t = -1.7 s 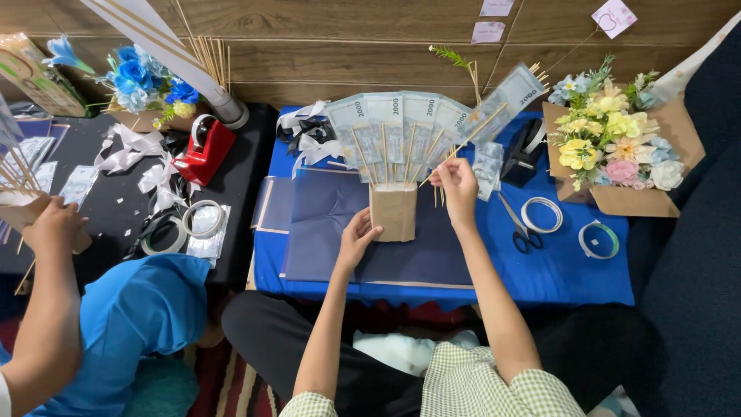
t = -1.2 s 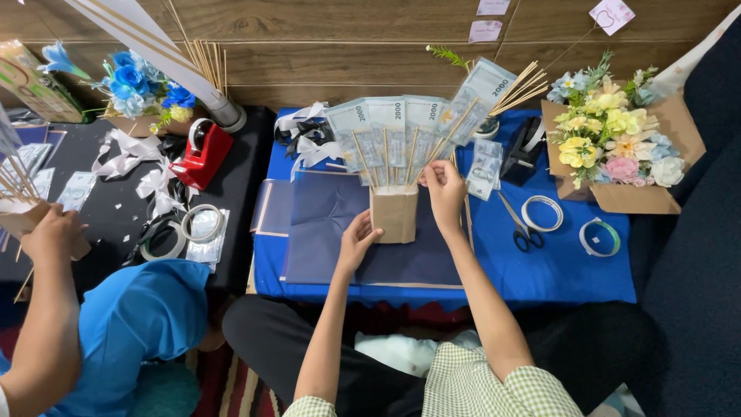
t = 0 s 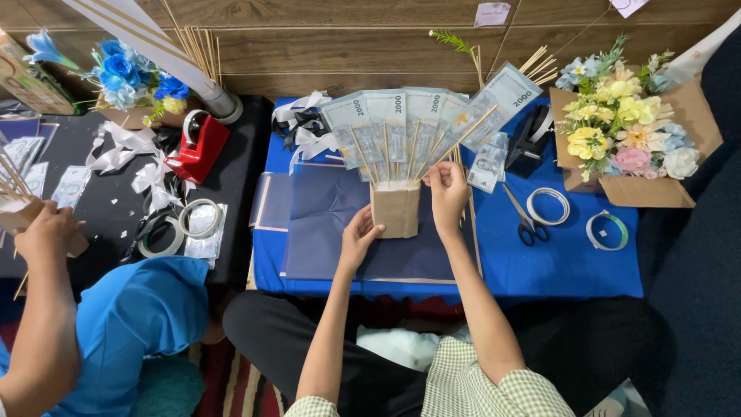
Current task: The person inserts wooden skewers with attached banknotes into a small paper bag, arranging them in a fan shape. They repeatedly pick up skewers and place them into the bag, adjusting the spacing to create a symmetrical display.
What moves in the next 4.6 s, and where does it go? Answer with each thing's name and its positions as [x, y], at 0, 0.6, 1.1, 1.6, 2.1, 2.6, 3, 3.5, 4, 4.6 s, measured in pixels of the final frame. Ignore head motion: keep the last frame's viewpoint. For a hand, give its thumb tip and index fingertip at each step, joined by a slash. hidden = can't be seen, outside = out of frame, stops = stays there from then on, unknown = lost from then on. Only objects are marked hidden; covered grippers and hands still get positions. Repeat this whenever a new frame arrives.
small brown paper bag: [396, 210] [396, 210] [395, 210] [396, 210] [396, 210] [395, 210] [383, 206] [366, 206] [368, 207] [377, 207]
wooden skewer with banknote: [489, 112] [485, 107] [479, 113] [477, 118] [476, 117] [473, 117] [443, 101] [425, 105] [429, 108] [447, 111]
wooden skewer with banknote: hidden hidden hidden hidden hidden hidden [458, 134] [453, 132] [453, 132] [535, 108]
left hand: [388, 225]/[375, 200] [388, 225]/[376, 199] [388, 225]/[375, 200] [388, 225]/[376, 200] [388, 225]/[376, 200] [388, 225]/[376, 200] [375, 221]/[363, 198] [358, 223]/[346, 199] [361, 223]/[347, 200] [370, 222]/[356, 198]
right hand: [435, 166]/[434, 169] [435, 166]/[435, 168] [430, 173]/[430, 174] [429, 174]/[430, 176] [428, 176]/[429, 178] [426, 177]/[427, 179] [446, 185]/[444, 185] [431, 178]/[436, 181] [435, 174]/[434, 177] [466, 165]/[468, 162]

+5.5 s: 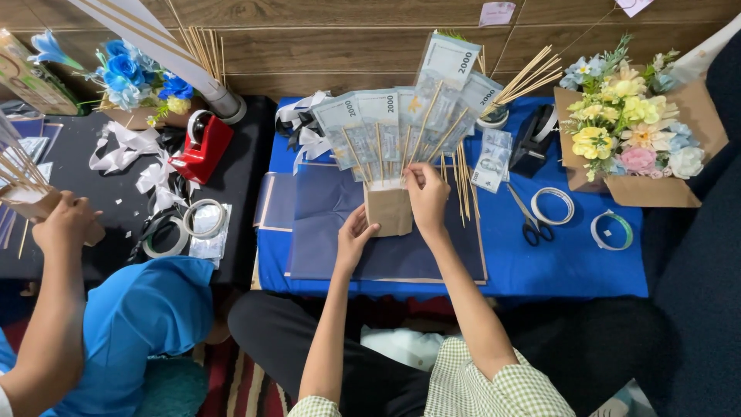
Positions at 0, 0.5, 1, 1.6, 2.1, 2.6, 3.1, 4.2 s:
wooden skewer with banknote: [439, 88] [443, 93] [441, 97] [441, 99] [441, 99] [441, 99] [435, 102] [430, 103]

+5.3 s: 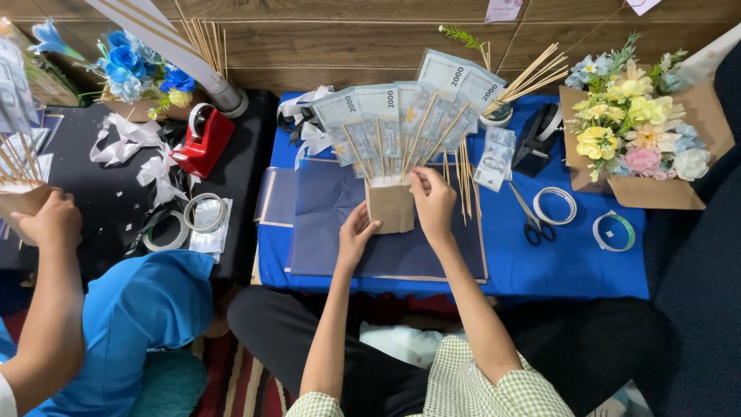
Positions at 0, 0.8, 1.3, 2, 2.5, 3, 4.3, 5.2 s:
wooden skewer with banknote: hidden [456, 132] [458, 134] [503, 97] [408, 98] [399, 95] [406, 93] [405, 101]
right hand: [413, 174]/[412, 170] [445, 175]/[451, 175] [446, 184]/[443, 183] [442, 176]/[440, 178] [395, 174]/[393, 173] [395, 173]/[393, 174] [397, 174]/[395, 176] [395, 179]/[393, 182]

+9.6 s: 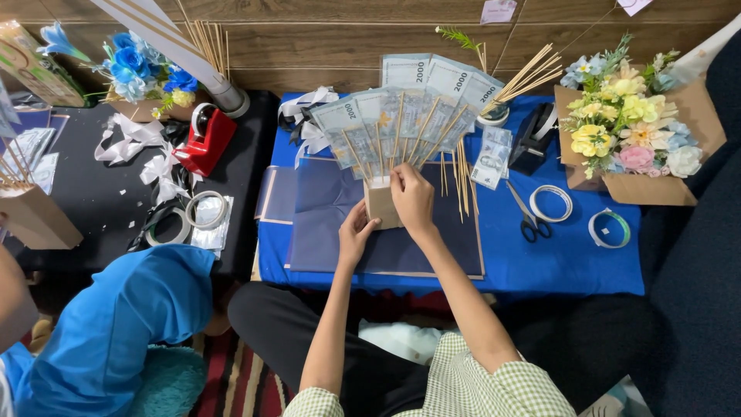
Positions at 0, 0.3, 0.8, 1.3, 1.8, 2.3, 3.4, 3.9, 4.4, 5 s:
wooden skewer with banknote: [465, 109] [465, 109] [465, 109] [465, 109] [465, 109] [458, 101] [436, 94] [446, 97] [471, 106] [472, 101]
wooden skewer with banknote: [439, 101] [439, 101] [439, 101] [439, 101] [439, 101] [429, 92] [407, 87] [418, 88] [446, 95] [446, 94]
wooden skewer with banknote: [403, 96] [401, 96] [402, 95] [403, 95] [401, 95] [393, 88] [372, 82] [383, 83] [416, 91] [413, 90]
wooden skewer with banknote: hidden hidden hidden hidden hidden [444, 143] [427, 147] [486, 144] [409, 94] [375, 88]
left hand: [382, 217]/[368, 193] [383, 217]/[369, 194] [382, 217]/[369, 193] [383, 218]/[369, 194] [383, 217]/[369, 194] [382, 216]/[368, 192] [366, 213]/[351, 191] [370, 213]/[356, 190] [383, 217]/[369, 196] [384, 217]/[369, 195]
right hand: [393, 172]/[394, 176] [392, 173]/[393, 175] [394, 175]/[394, 177] [394, 174]/[394, 176] [394, 172]/[393, 174] [463, 178]/[465, 177] [434, 193]/[431, 194] [469, 194]/[470, 191] [390, 163]/[395, 161] [376, 165]/[379, 162]

